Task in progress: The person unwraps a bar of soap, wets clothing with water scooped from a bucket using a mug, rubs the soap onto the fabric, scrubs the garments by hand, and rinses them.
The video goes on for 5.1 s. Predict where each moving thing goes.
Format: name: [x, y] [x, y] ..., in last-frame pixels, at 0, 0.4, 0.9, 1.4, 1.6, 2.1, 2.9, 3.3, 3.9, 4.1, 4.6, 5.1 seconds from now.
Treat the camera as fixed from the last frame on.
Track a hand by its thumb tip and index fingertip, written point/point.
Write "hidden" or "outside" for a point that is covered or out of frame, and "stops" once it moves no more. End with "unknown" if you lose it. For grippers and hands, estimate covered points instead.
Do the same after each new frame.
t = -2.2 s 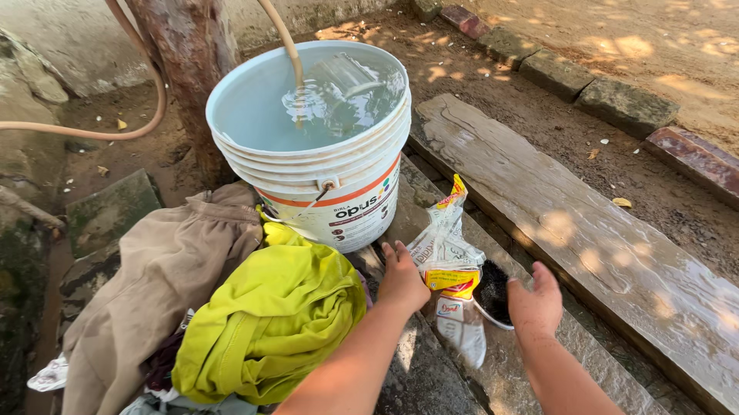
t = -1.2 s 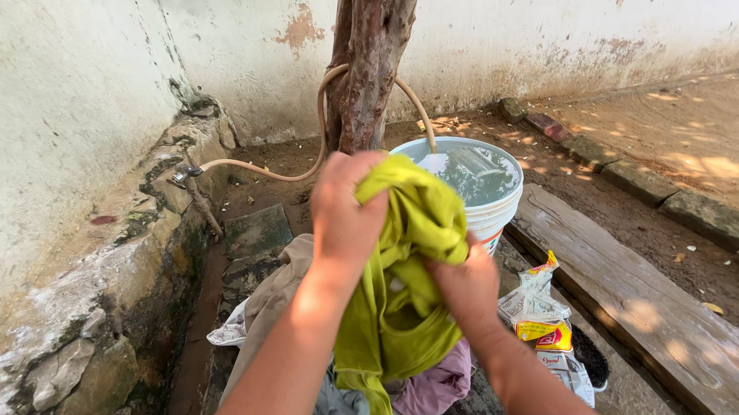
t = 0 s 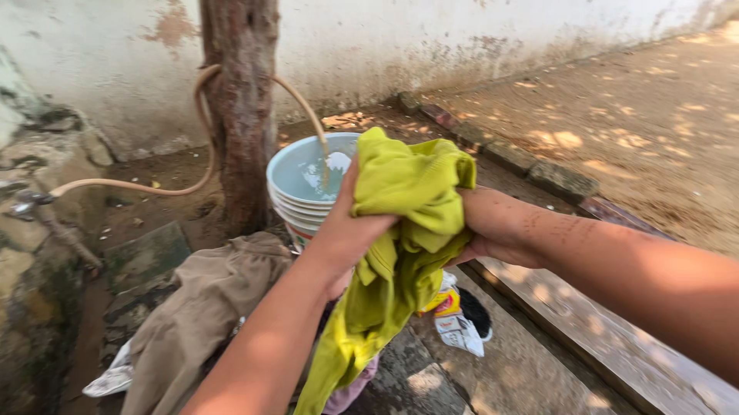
lime green shirt: [398, 231] [587, 276] [521, 391] [441, 385] stops
maroon and white garment: [239, 351] [239, 351] [239, 351] [258, 341] [299, 322] [271, 404] outside outside hidden hidden hidden hidden
brown trousers: [202, 311] [202, 311] [202, 311] [202, 311] [202, 311] [202, 311] [202, 311] [202, 311] [364, 210] [404, 215] [501, 235] [469, 394]
left hand: [391, 200]/[366, 152] [582, 272]/[554, 234] [467, 414]/[494, 389] [314, 331]/[328, 310] [273, 358]/[274, 312] [262, 384]/[297, 349] outside [229, 341]/[169, 290] [364, 182]/[373, 177] [360, 182]/[369, 173] [464, 248]/[472, 234] [419, 407]/[443, 353]
right hand: [425, 193]/[410, 209] [613, 257]/[572, 260] outside/[541, 413] outside/[453, 387] [449, 386]/[401, 356] [309, 396]/[297, 379] [317, 392]/[306, 357] [303, 394]/[297, 350] [306, 324]/[340, 274] [437, 245]/[418, 233] [505, 195]/[495, 172] [500, 397]/[493, 363]

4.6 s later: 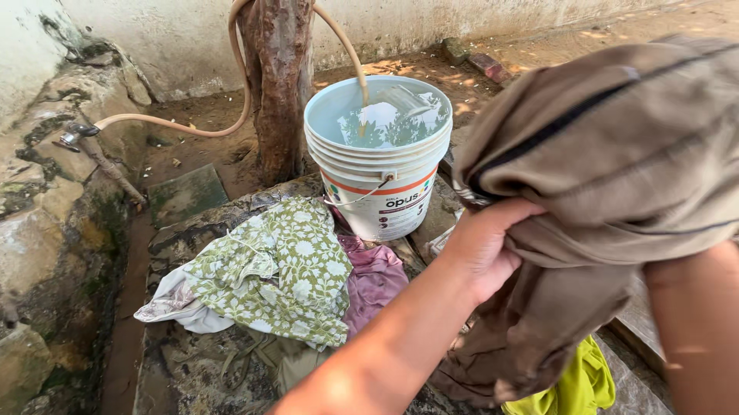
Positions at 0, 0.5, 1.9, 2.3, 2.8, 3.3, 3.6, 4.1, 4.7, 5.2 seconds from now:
lime green shirt: [572, 386] [572, 386] [572, 386] [572, 386] [572, 386] [572, 386] [572, 386] [572, 386] [581, 337] [413, 321]
brown trousers: [600, 184] [513, 358] [417, 383] [417, 383] [417, 383] hidden hidden hidden [385, 301] [297, 315]
green floral cloth: [277, 271] [277, 271] [461, 207] [479, 284] [418, 292] [418, 292] [418, 292] [418, 292] hidden hidden
pink garment: [372, 282] [372, 282] [450, 305] [538, 372] [534, 310] stops
olive green garment: [289, 357] [289, 357] [289, 357] [289, 357] [289, 357] [289, 357] [292, 292] [491, 225] [516, 310] [400, 300]
white patterned cloth: [176, 303] [176, 303] [176, 303] [176, 303] [176, 303] [176, 303] [240, 272] [428, 306] [446, 256] [404, 201]
left hand: [538, 201]/[544, 188] [456, 364]/[485, 315] [446, 206]/[472, 202] [466, 316]/[434, 267] [338, 285]/[335, 267] [269, 309]/[240, 244] [283, 276]/[266, 252] [434, 199]/[448, 195] [478, 300]/[406, 271] [347, 268]/[364, 285]
right hand: [597, 143]/[583, 117] [539, 365]/[534, 331] [476, 247]/[510, 204] [510, 330]/[510, 293] [422, 300]/[431, 247] [357, 326]/[359, 286] [353, 314]/[362, 272] [520, 176]/[496, 179] [550, 318]/[528, 327] [458, 332]/[443, 340]

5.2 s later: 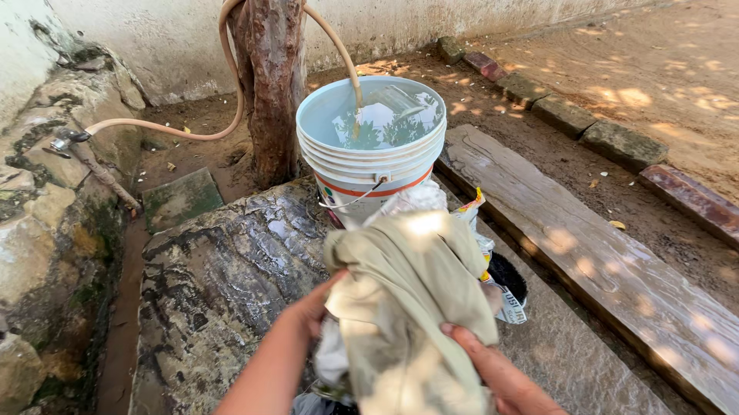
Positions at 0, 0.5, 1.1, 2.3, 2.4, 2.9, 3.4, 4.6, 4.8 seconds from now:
lime green shirt: [444, 325] [241, 307] [278, 291] [266, 270] stops
maroon and white garment: hidden hidden hidden [370, 408] [383, 394] [327, 401] [253, 327] [230, 324] [230, 324]
brown trousers: [302, 321] [191, 342] [236, 331] [229, 317] [229, 317] [229, 317] hidden hidden hidden
green floral cloth: hidden [85, 256] [184, 320] [183, 304] [183, 304] hidden hidden hidden hidden
olive green garment: [410, 305] [203, 197] [234, 238] [206, 214] stops
white patterned cloth: [410, 202] [92, 202] [172, 277] [127, 223] stops
grey sports bra: hidden hidden hidden outside [324, 375] [256, 216] [269, 225] [403, 227] [424, 213]
left hand: [351, 271]/[368, 288] [170, 137]/[185, 175] [187, 226]/[185, 237] [305, 400]/[332, 371] [315, 339]/[328, 321] [265, 172]/[272, 184] [269, 191]/[275, 195] [345, 222]/[359, 204] [346, 194]/[375, 166]
right hand: [468, 336]/[452, 344] [264, 217]/[263, 241] [276, 244]/[312, 239] [391, 376]/[381, 365] [418, 344]/[409, 335] outside/[326, 381] [266, 336]/[276, 317] [471, 176]/[464, 206] [495, 143]/[468, 163]

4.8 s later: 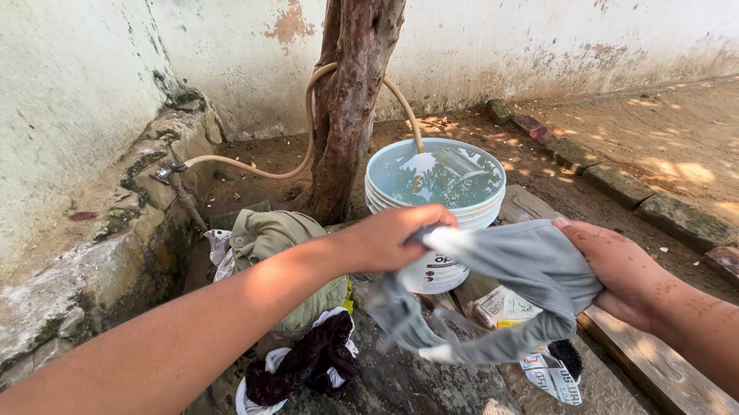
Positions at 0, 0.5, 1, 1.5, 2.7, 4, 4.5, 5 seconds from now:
grey sports bra: [497, 282] [444, 274] [464, 287] [477, 288] [450, 266] [456, 270] [445, 285] [432, 338]
left hand: [421, 255]/[448, 232] [469, 204]/[466, 190] [443, 262]/[466, 225] [414, 195]/[429, 208] [353, 229]/[350, 218] [343, 241]/[356, 235] [393, 298]/[397, 294] [414, 242]/[417, 238]
right hand: [563, 221]/[533, 235] [481, 240]/[496, 232] [518, 250]/[531, 242] [531, 228]/[515, 267] [545, 274]/[551, 263] [555, 241]/[550, 244] [508, 262]/[510, 256] [509, 286]/[502, 275]

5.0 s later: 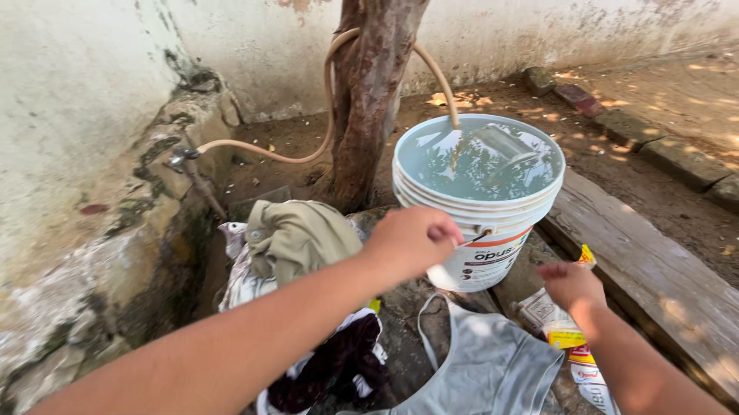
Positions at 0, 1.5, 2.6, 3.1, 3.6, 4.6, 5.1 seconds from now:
yellow and newsprint soap wrapper: [560, 323] [539, 298] [251, 247] outside outside outside outside
brown soap bar: hidden hidden hidden outside [103, 348] outside outside
left hand: [451, 247]/[455, 241] [532, 317]/[518, 293] [200, 225]/[209, 226] outside outside outside outside
right hand: [552, 287]/[543, 274] [536, 300]/[532, 295] [249, 245]/[239, 246] outside [107, 319]/[137, 333] [14, 347]/[14, 355] outside

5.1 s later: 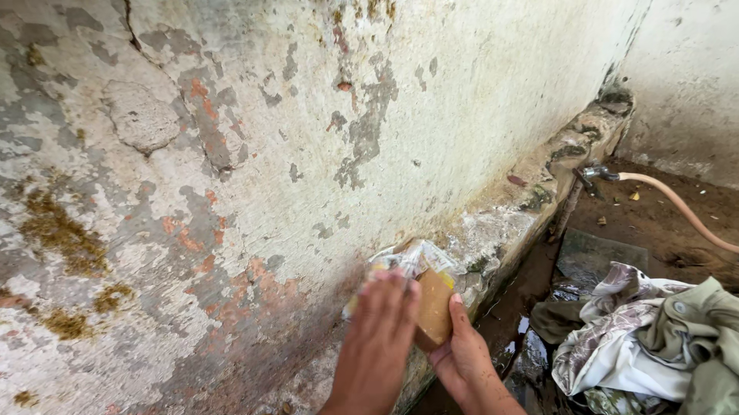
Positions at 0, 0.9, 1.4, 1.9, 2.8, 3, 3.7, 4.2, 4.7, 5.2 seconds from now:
yellow and newsprint soap wrapper: [410, 263] [428, 279] [429, 322] [467, 319] outside outside outside outside outside hidden
brown soap bar: [433, 309] [485, 309] [469, 321] [510, 323] outside outside outside outside outside outside
left hand: [383, 329]/[397, 278] [394, 319]/[406, 283] [412, 330]/[403, 304] [464, 337]/[450, 313] outside outside outside outside unknown
right hand: [459, 300]/[433, 297] [522, 305]/[495, 297] [505, 313]/[481, 310] [554, 320]/[518, 304] outside outside outside outside outside outside

